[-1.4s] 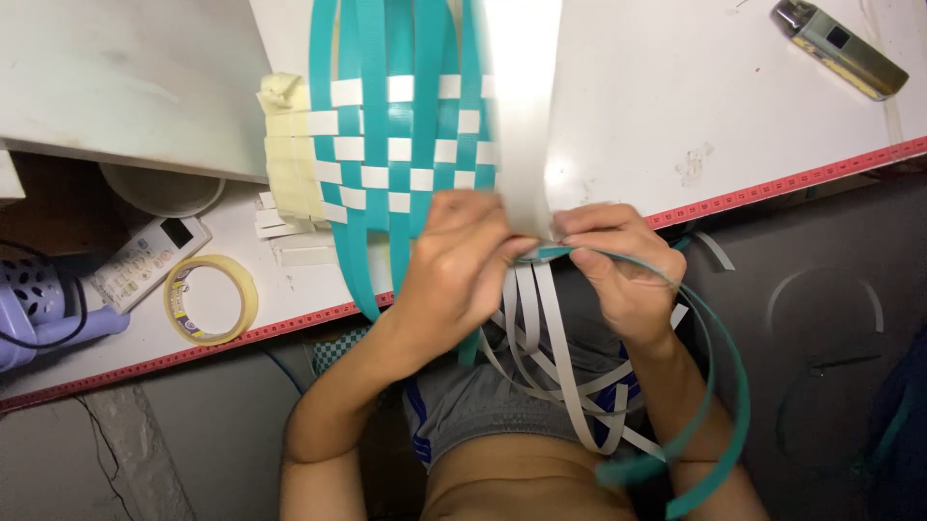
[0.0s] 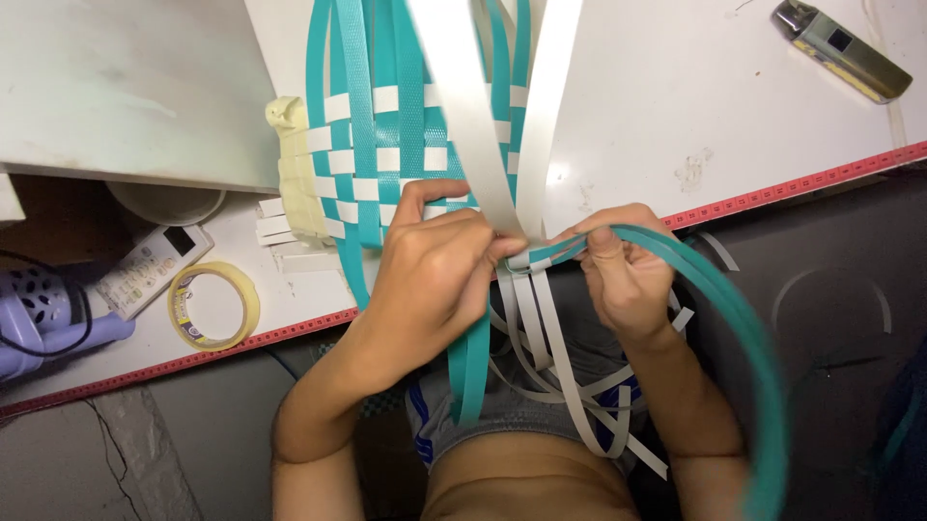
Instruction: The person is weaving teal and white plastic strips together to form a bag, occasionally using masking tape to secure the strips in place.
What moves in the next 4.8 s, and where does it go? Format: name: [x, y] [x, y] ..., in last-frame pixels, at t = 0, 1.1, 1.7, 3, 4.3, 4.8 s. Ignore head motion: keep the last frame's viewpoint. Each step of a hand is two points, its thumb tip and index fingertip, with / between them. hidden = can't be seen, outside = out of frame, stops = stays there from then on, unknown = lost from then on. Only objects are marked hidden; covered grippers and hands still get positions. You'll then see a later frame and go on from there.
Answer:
long teal plastic strip: [710, 282] [791, 260] [794, 261] [782, 321] [777, 289] [784, 282]
left hand: [515, 233]/[481, 275] [530, 239]/[534, 256] [572, 255]/[575, 258] [540, 238]/[563, 271] [484, 262]/[543, 243] [537, 241]/[559, 229]
right hand: [594, 231]/[578, 230] [631, 221]/[628, 204] [628, 219]/[633, 222] [602, 328]/[615, 284] [580, 257]/[565, 263] [610, 238]/[555, 243]

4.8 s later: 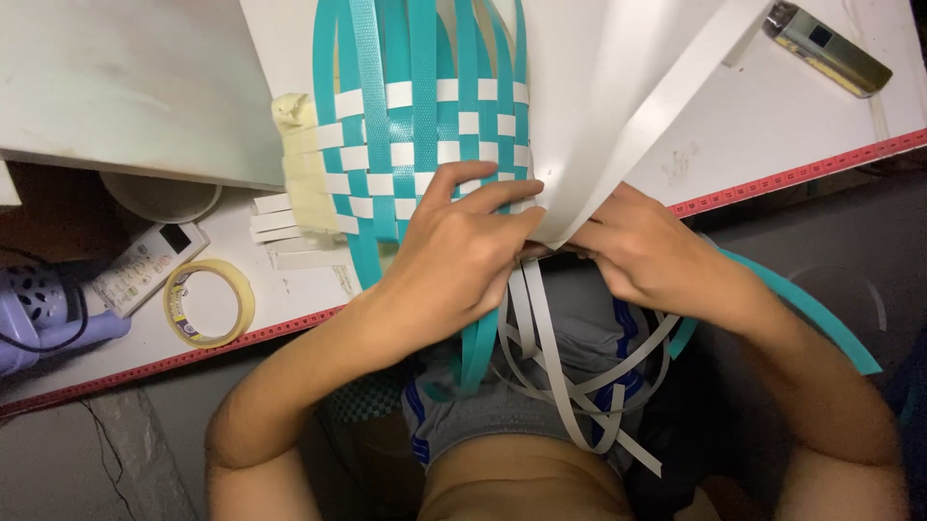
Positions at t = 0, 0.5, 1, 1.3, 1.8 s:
long teal plastic strip: [760, 275] [783, 287] [753, 253] [750, 246] [779, 277]
left hand: [521, 237]/[542, 225] [539, 237]/[520, 244] [523, 242]/[536, 233] [499, 233]/[530, 234] [491, 228]/[534, 239]
right hand: [594, 235]/[541, 240] [590, 235]/[559, 266] [546, 258]/[533, 254] [552, 241]/[536, 252] [568, 234]/[549, 253]

